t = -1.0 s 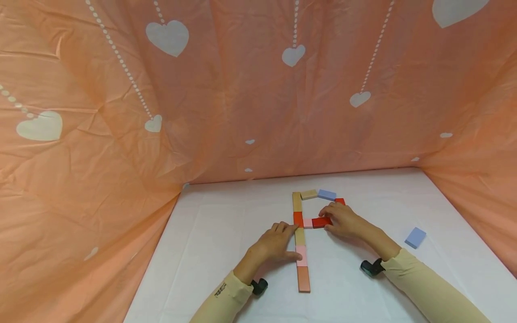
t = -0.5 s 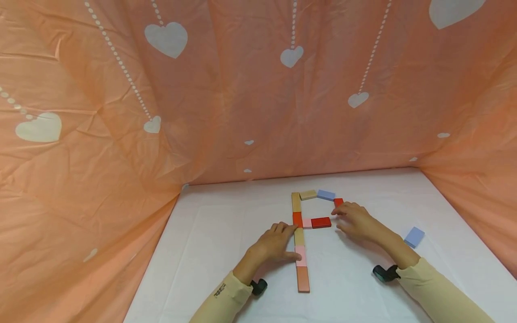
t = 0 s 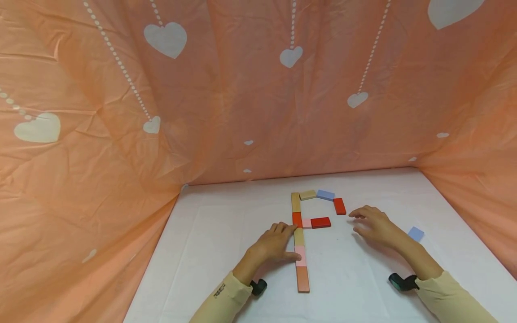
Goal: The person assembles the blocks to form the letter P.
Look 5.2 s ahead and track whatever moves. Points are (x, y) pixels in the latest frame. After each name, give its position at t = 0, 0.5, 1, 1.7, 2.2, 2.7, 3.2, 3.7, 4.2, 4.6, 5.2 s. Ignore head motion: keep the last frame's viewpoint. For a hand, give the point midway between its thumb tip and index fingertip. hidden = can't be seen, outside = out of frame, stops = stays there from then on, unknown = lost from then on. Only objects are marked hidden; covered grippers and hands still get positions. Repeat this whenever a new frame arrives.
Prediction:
light blue rectangular block: (415, 235) (415, 235) (415, 236) (414, 236) (408, 239) (401, 239) (386, 235) (371, 228) (355, 225) (348, 223) (341, 220)
right hand: (348, 224) (364, 225) (386, 226) (405, 234) (401, 239) (399, 241) (385, 236) (366, 231) (350, 228) (343, 225) (337, 223)

